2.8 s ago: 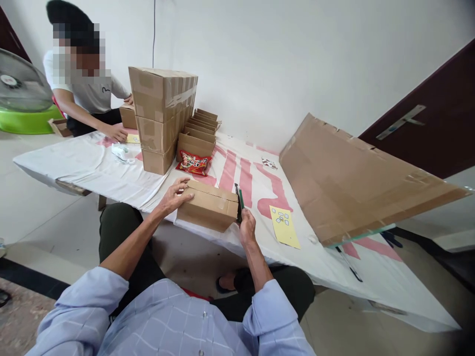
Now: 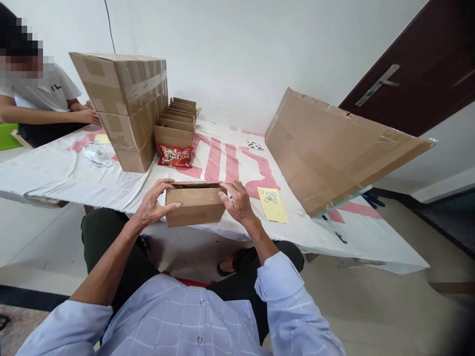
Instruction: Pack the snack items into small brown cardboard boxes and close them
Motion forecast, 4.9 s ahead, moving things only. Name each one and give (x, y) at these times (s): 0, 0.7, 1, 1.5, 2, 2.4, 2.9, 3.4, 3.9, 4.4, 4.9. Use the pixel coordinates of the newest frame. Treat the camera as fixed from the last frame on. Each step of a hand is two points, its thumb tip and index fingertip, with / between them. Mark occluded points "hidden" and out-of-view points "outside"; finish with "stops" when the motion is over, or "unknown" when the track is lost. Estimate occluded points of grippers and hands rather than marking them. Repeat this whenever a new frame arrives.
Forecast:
left hand: (180, 202)/(175, 191) (196, 196)/(194, 189) (205, 194)/(209, 191) (205, 189)/(209, 192) (208, 190)/(208, 196) (207, 189)/(205, 193) (211, 188)/(207, 190) (217, 195)/(216, 194) (208, 196)/(210, 198) (206, 199)/(209, 201) (205, 202)/(208, 203)
right hand: (221, 191)/(217, 186) (214, 193)/(207, 190) (213, 193)/(206, 191) (213, 193)/(206, 190) (214, 193)/(207, 190) (214, 193)/(207, 190) (211, 194)/(210, 195) (227, 198)/(225, 204) (286, 207)/(285, 213) (302, 211)/(299, 214) (300, 213)/(304, 214)

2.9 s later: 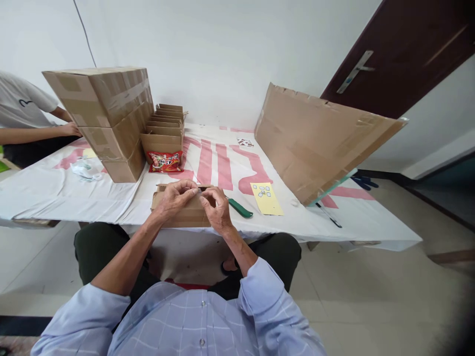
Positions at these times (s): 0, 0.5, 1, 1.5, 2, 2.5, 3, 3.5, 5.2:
small brown cardboard box: (186, 206) (209, 204) (248, 201) (297, 180) (244, 182) (189, 181) (164, 197) (142, 210) (181, 200)
yellow snack box: hidden hidden hidden hidden hidden hidden (178, 201) (178, 201) (193, 178)
left hand: (199, 190)/(196, 192) (205, 197)/(205, 195) (198, 198)/(200, 200) (195, 202)/(199, 203) (195, 204)/(198, 205) (177, 201)/(178, 196) (161, 198)/(163, 203) (171, 227)/(176, 195) unknown
right hand: (200, 196)/(200, 197) (217, 198)/(216, 203) (278, 200)/(277, 206) (295, 202)/(293, 205) (294, 204)/(297, 205) (293, 195)/(295, 195) (218, 193)/(216, 201) (196, 222)/(184, 194) (206, 189)/(203, 181)

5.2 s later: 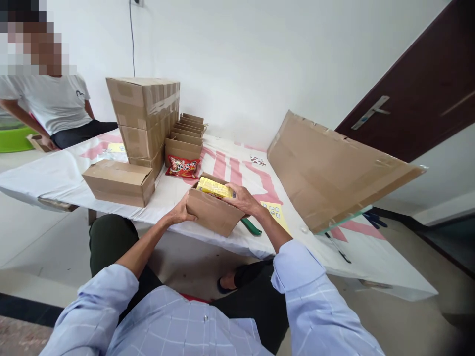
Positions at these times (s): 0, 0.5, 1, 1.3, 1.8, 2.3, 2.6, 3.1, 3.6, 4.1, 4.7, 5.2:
small brown cardboard box: (214, 209) (226, 205) (232, 194) (241, 196) (241, 196) (241, 196) (241, 196) (241, 196) (241, 196) (241, 196) (234, 189) (209, 174)
yellow snack box: (215, 188) (220, 185) (244, 171) (226, 202) (196, 196) (186, 207) (186, 209) (193, 184) (200, 181) (187, 211) (192, 205) (190, 189)
right hand: (223, 200)/(221, 192) (226, 194)/(223, 188) (259, 176)/(257, 166) (236, 202)/(235, 194) (214, 201)/(219, 188) (198, 210)/(201, 199) (199, 211)/(200, 201) (213, 192)/(217, 174) (219, 192)/(226, 171) (201, 218)/(203, 202) (241, 201)/(256, 194) (218, 192)/(216, 185)

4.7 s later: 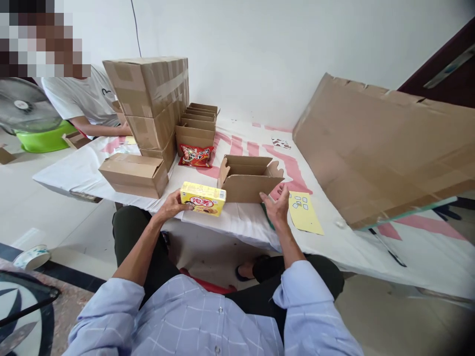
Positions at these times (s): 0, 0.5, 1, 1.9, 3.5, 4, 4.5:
small brown cardboard box: (250, 180) (218, 164) (211, 161) (202, 156) (198, 156) (188, 156) (191, 150)
yellow snack box: (203, 199) (201, 181) (192, 177) (193, 177) (197, 178) (187, 178) (188, 172)
left hand: (194, 209)/(193, 193) (193, 190)/(188, 180) (188, 182)/(179, 171) (189, 182)/(178, 164) (187, 186)/(175, 166) (199, 190)/(196, 189) (197, 179)/(192, 182)
right hand: (259, 192)/(277, 183) (232, 182)/(230, 174) unknown

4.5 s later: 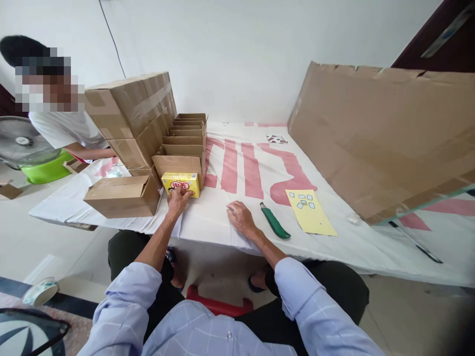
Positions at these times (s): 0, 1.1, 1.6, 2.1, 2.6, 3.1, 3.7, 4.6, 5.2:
small brown cardboard box: (179, 163) (186, 148) stops
green utility knife: (275, 222) (275, 222) (275, 222) (275, 222) (275, 222) (275, 222) (269, 217) (241, 206) (196, 226)
yellow snack box: (181, 185) (189, 163) stops
small brown cardboard box: (122, 196) (122, 196) (128, 195) (198, 221) (214, 214) (213, 213) (210, 213) (207, 213) (206, 215)
left hand: (191, 191)/(186, 196) (201, 174)/(200, 172) (102, 182)/(95, 183) (170, 207)/(167, 197) (187, 215)/(182, 202) (187, 209)/(182, 208) (187, 204)/(181, 203) (187, 230)/(175, 219) (189, 233)/(176, 221)
right hand: (228, 210)/(224, 209) (239, 213)/(234, 216) (239, 213)/(235, 215) (231, 215)/(229, 205) (241, 183)/(231, 193) (244, 205)/(235, 207) (270, 223)/(273, 223) (242, 212)/(238, 204) (204, 224)/(199, 224)

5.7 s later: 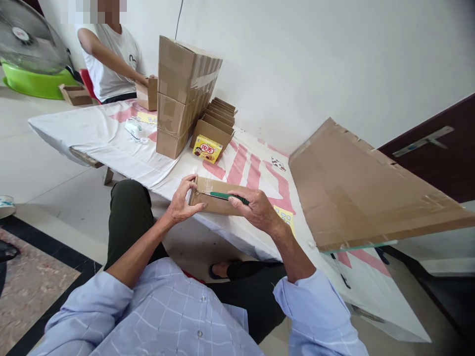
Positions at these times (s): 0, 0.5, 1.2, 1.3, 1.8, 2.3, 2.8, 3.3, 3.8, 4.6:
green utility knife: (226, 197) (224, 194) (235, 195) (243, 197) (256, 217) (260, 221) (267, 227) stops
left hand: (206, 204)/(197, 191) (205, 204)/(197, 191) (204, 205)/(197, 193) (204, 205)/(197, 192) (206, 203)/(204, 182) (201, 191)/(201, 170) (202, 181)/(197, 181) (203, 177)/(197, 181) (215, 175)/(214, 182) (192, 172)/(200, 176)
right hand: (229, 197)/(221, 197) (228, 195)/(221, 194) (240, 195)/(240, 199) (248, 196)/(247, 201) (256, 221)/(256, 218) (230, 194)/(232, 183) (222, 198)/(224, 188) (221, 198)/(225, 187) (222, 198)/(226, 187) (232, 205)/(227, 208)

